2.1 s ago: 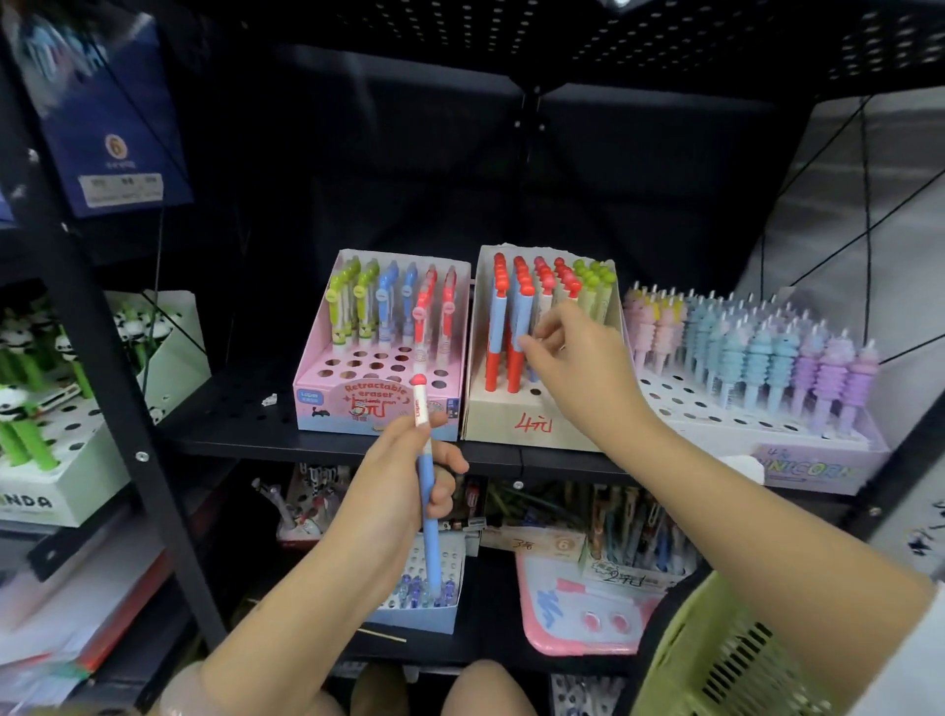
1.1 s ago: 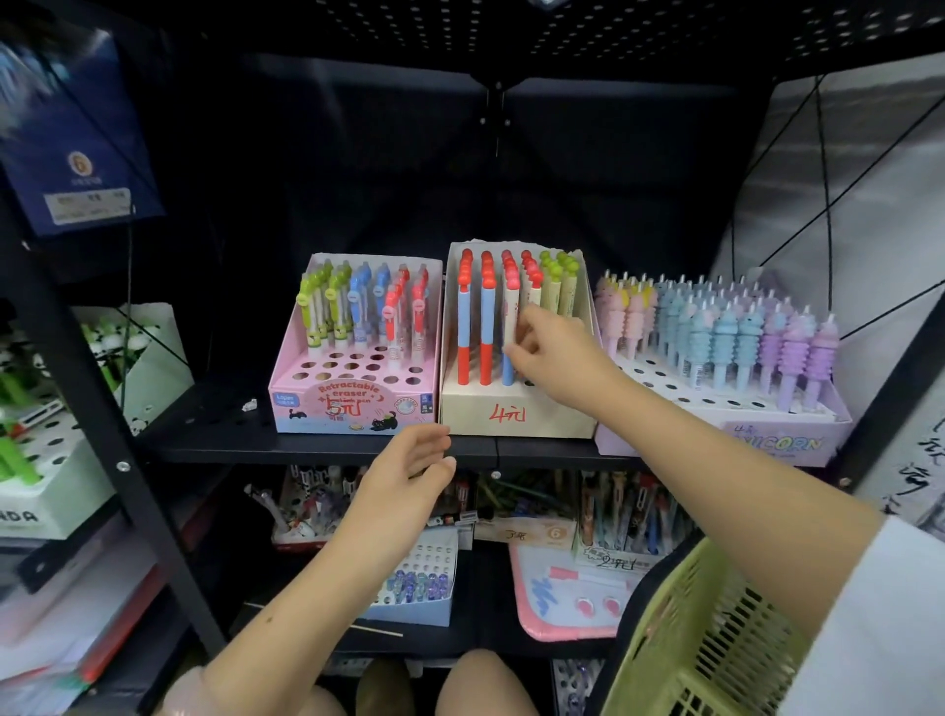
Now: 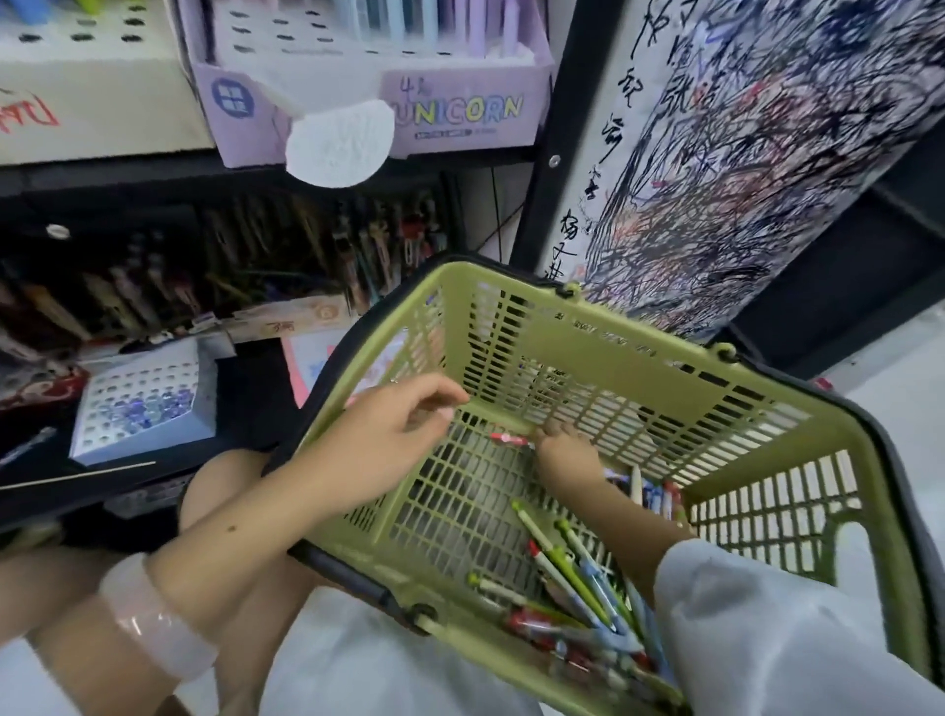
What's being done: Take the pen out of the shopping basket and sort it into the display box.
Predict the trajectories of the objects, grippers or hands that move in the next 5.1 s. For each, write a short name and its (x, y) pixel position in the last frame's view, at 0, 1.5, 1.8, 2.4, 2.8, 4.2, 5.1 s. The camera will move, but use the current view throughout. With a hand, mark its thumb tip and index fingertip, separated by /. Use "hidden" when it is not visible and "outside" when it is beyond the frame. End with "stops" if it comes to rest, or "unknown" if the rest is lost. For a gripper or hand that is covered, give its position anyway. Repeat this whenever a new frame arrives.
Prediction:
green pen with ball top: hidden (535, 378) (453, 325) (385, 394) (286, 281) outside hidden
red and white eraser pen: hidden hidden hidden (359, 234) (207, 192) outside outside
blue and white pen with red ball top: hidden (517, 434) (435, 381) (345, 325) (185, 274) outside outside
blue eraser pen with red grip: hidden (473, 536) (379, 510) (337, 466) (218, 442) outside outside
green pen with ball top: hidden (482, 432) (403, 354) (314, 287) (150, 228) outside outside
pink unicorn pen: hidden (488, 468) (404, 415) (332, 336) (183, 298) outside outside
left hand: (460, 406)/(484, 399) (481, 422)/(470, 371) (455, 414)/(456, 353) (380, 366)/(377, 361) (269, 305)/(254, 327) outside outside
right hand: (543, 452)/(538, 433) (487, 398)/(493, 384) (395, 337)/(390, 319) (360, 271)/(319, 293) (262, 121)/(194, 148) outside unknown

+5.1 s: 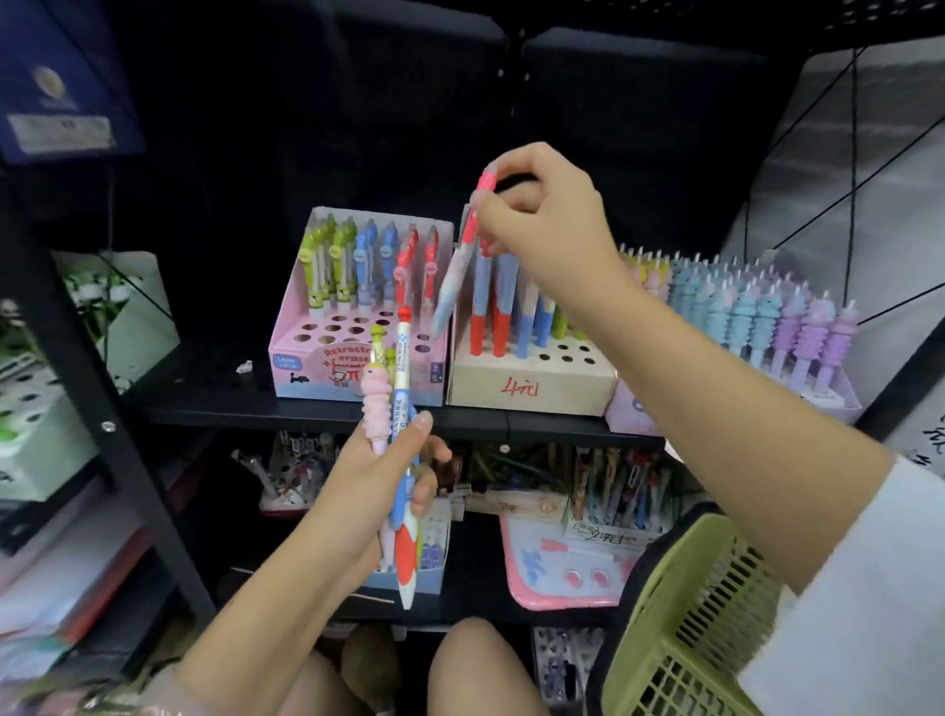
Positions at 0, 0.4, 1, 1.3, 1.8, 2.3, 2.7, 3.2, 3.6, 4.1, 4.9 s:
red and white eraser pen: (464, 251) (428, 286) (428, 295) stops
blue and white pen with red ball top: (402, 413) (362, 406) (389, 403) (470, 338) (582, 281) (560, 302) stops
blue eraser pen with red grip: (405, 531) (373, 518) (391, 497) (432, 507) (459, 501) (483, 496) (464, 376) (382, 248) (383, 264) (385, 276) hidden
green pen with ball top: hidden hidden hidden hidden hidden (461, 409) (418, 429) (302, 416) (295, 418) (300, 420) (353, 218)
green pen with ball top: (376, 362) (334, 347) (356, 344) (406, 353) (427, 358) (431, 371) (389, 406) (281, 387) (277, 399) (282, 394) (280, 418)
pink unicorn pen: (378, 425) (338, 416) (364, 412) (414, 424) (439, 422) (441, 423) (388, 415) (264, 406) (255, 410) (257, 410) (255, 420)
left hand: (428, 412)/(426, 420) (391, 403)/(397, 405) (415, 409)/(420, 411) (461, 425)/(462, 426) (476, 419)/(485, 428) (480, 411)/(500, 411) (426, 401)/(446, 401) (304, 382)/(330, 393) (296, 387)/(322, 397) (303, 393)/(330, 400) (295, 399)/(316, 402)
right hand: (478, 193)/(481, 184) (421, 243)/(438, 231) (399, 293)/(420, 312) (483, 285)/(478, 311) (578, 262)/(584, 279) (503, 376)/(494, 393) (474, 306)/(476, 307) (378, 187)/(395, 181) (380, 219)/(392, 212) (378, 243)/(409, 234) (358, 160)/(367, 194)

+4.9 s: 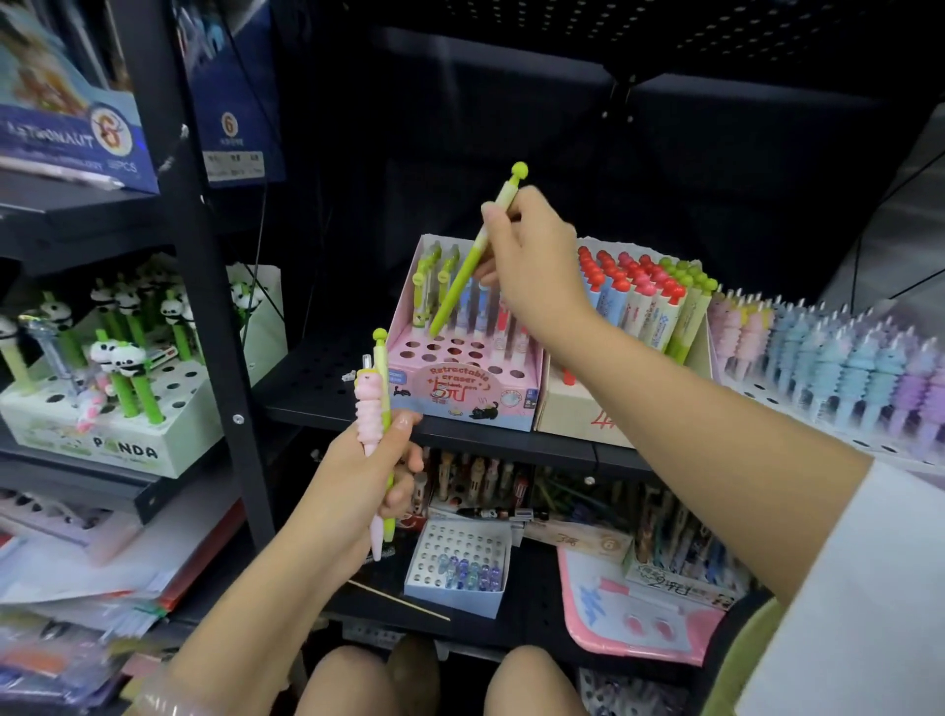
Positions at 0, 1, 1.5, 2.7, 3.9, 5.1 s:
green pen with ball top: (477, 251) (721, 309) (680, 332) stops
green pen with ball top: (385, 428) (560, 431) (575, 430) (706, 339) stops
pink unicorn pen: (369, 428) (535, 440) (547, 437) (607, 440) (816, 323) (773, 352)
left hand: (405, 412)/(421, 417) (576, 434)/(578, 440) (591, 431)/(602, 439) (619, 432)/(624, 426) (724, 446)/(731, 414) (778, 535)/(811, 521)
right hand: (487, 200)/(491, 229) (736, 269)/(739, 289) (658, 328)/(657, 355) (707, 333)/(710, 343) (849, 270)/(848, 284) (866, 409)/(832, 399)

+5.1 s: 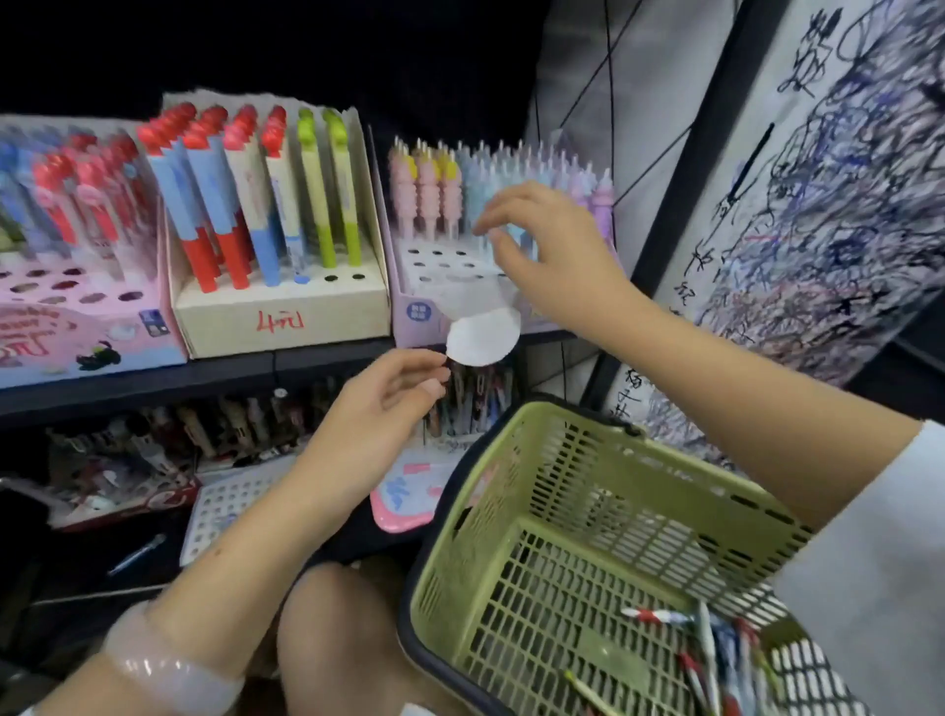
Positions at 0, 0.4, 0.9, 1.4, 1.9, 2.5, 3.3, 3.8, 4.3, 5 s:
green and white eraser pen: hidden hidden hidden (689, 618) (580, 498) (515, 487) (427, 438) (313, 356) (212, 312) outside
blue eraser pen with red grip: hidden hidden hidden hidden hidden hidden (458, 517) (245, 477) (186, 466) outside
red and white eraser pen: hidden hidden hidden hidden (561, 484) (493, 460) (375, 419) (266, 422) (141, 425) outside
blue eraser pen with red grip: hidden hidden hidden hidden (549, 627) (480, 489) (372, 462) (178, 442) (98, 423) outside
left hand: (438, 379)/(456, 356) (567, 523)/(585, 521) (550, 542)/(571, 539) (543, 546)/(565, 543) (560, 498)/(589, 518) (493, 430)/(520, 433) (418, 408)/(433, 407) (212, 377)/(223, 385) (163, 365)/(154, 375) outside
right hand: (495, 228)/(476, 227) (659, 616)/(668, 591) (687, 673)/(725, 628) (661, 638)/(694, 582) (547, 523)/(555, 449) (492, 526)/(514, 427) (436, 428)/(415, 411) (355, 391)/(330, 381) (224, 253)/(223, 262) outside

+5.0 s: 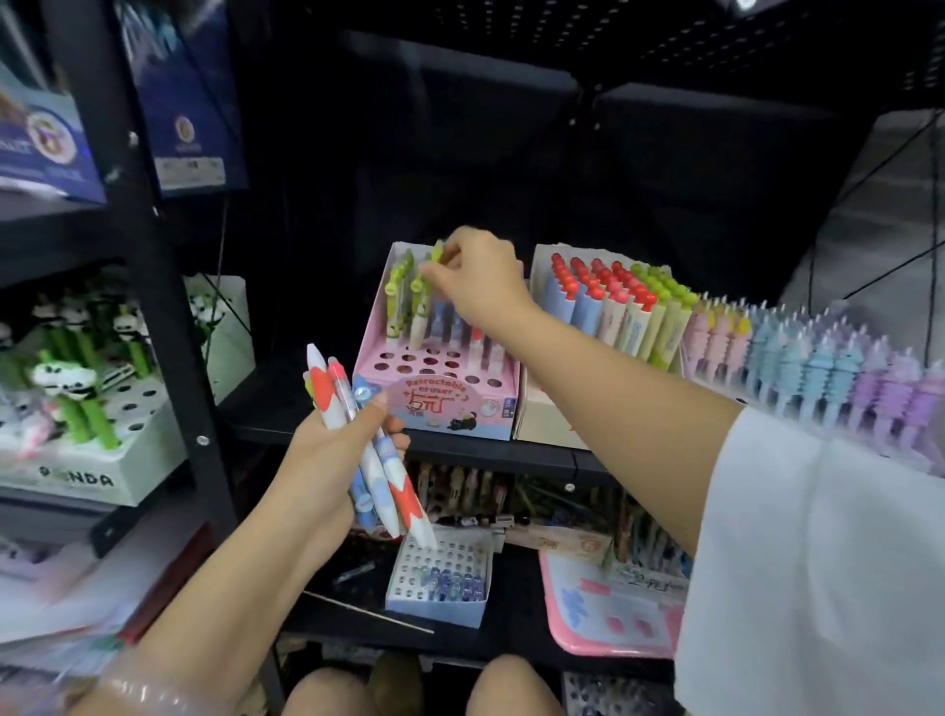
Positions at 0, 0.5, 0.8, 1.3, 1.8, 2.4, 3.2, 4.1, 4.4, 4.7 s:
blue eraser pen with red grip: (396, 472) (383, 481) (407, 481) (447, 286) (438, 310) (440, 302) stops
green and white eraser pen: hidden hidden hidden (408, 510) (400, 501) (417, 422) (402, 289) (389, 313) stops
red and white eraser pen: (362, 443) (348, 448) (378, 446) (366, 452) (358, 448) (391, 453) (366, 463) (383, 470) (431, 355) (491, 298)
green and white eraser pen: hidden hidden hidden hidden hidden (377, 475) (356, 479) (347, 444) (390, 493) (403, 516)
blue eraser pen with red grip: (340, 435) (332, 441) (359, 437) (345, 444) (331, 443) (350, 449) (330, 454) (336, 455) (361, 466) (378, 478)
left hand: (382, 393)/(389, 405) (379, 399)/(384, 411) (402, 395)/(399, 396) (379, 411)/(385, 414) (376, 403)/(372, 393) (388, 405)/(405, 404) (365, 408)/(379, 404) (376, 406)/(388, 408) (390, 410)/(403, 417) (409, 434)/(417, 435)
right hand: (419, 259)/(440, 266) (381, 288)/(412, 314) (377, 385)/(396, 403) (454, 232)/(461, 231) (436, 275)/(450, 254) (400, 345)/(387, 356) (399, 227)/(417, 224) (367, 364)/(374, 379) (446, 285)/(446, 278) (515, 229)/(517, 220)

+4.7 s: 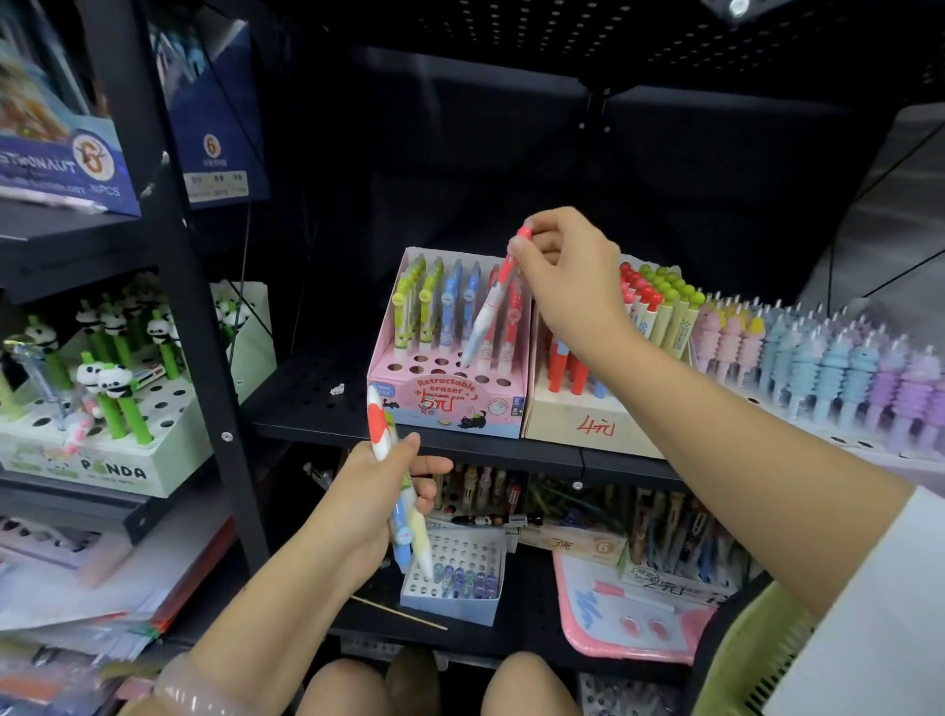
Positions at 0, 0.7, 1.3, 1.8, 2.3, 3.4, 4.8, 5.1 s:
red and white eraser pen: (495, 298) (488, 327) (487, 318) (487, 318) (487, 318) (487, 318) hidden hidden
green and white eraser pen: (412, 509) (405, 477) (394, 439) (430, 298) (423, 321) (423, 318) hidden hidden
blue eraser pen with red grip: (388, 472) (385, 468) (364, 463) (345, 475) (356, 462) (474, 273) hidden hidden
left hand: (418, 431)/(426, 432) (424, 421)/(427, 426) (394, 410)/(412, 415) (347, 417)/(362, 438) (346, 413)/(376, 409) (395, 395)/(403, 375) (754, 644)/(793, 652) outside
right hand: (518, 232)/(520, 224) (463, 303)/(477, 293) (389, 355)/(391, 369) (434, 234)/(442, 240) (417, 292)/(445, 303) (475, 202)/(494, 201) (806, 680)/(783, 668) outside

